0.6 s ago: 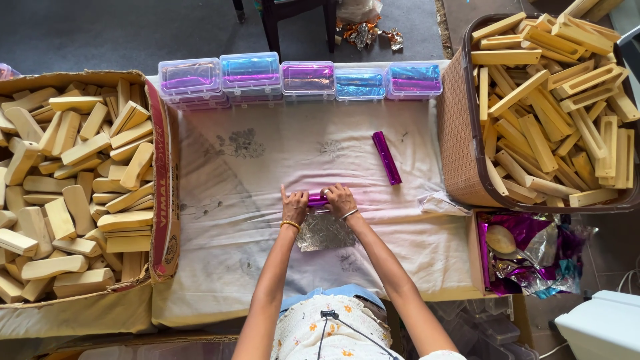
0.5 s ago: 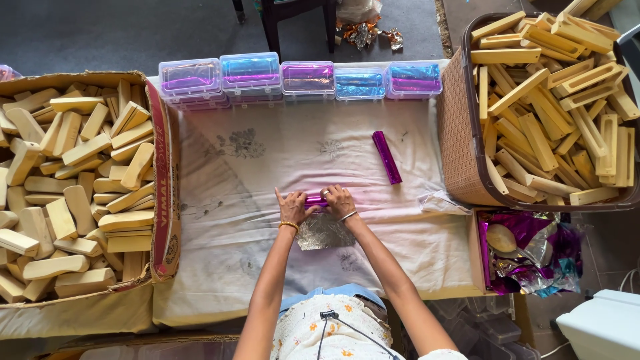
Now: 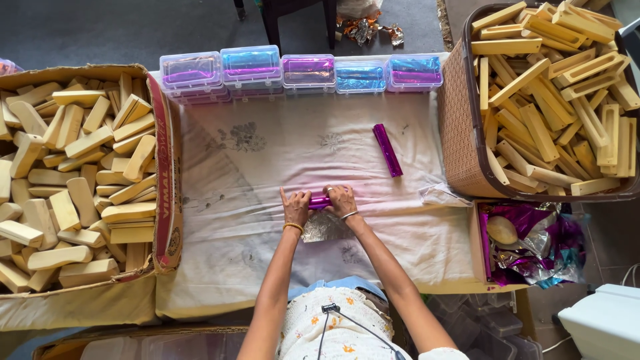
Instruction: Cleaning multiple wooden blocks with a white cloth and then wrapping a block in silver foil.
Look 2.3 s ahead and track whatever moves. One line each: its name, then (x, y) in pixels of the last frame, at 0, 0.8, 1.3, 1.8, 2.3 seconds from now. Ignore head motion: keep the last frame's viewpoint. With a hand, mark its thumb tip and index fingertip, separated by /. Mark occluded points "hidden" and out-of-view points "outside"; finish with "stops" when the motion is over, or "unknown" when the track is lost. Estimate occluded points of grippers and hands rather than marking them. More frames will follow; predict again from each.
block wrapped in purple and silver foil: (319, 202) (322, 214) (327, 225) (328, 234) (363, 152)
left hand: (315, 209)/(310, 194) (313, 217)/(313, 210) (325, 231)/(315, 227) (321, 246)/(316, 221) (316, 249)/(305, 203)
right hand: (322, 209)/(324, 193) (328, 218)/(327, 206) (332, 228)/(329, 215) (337, 237)/(336, 225) (361, 168)/(373, 161)

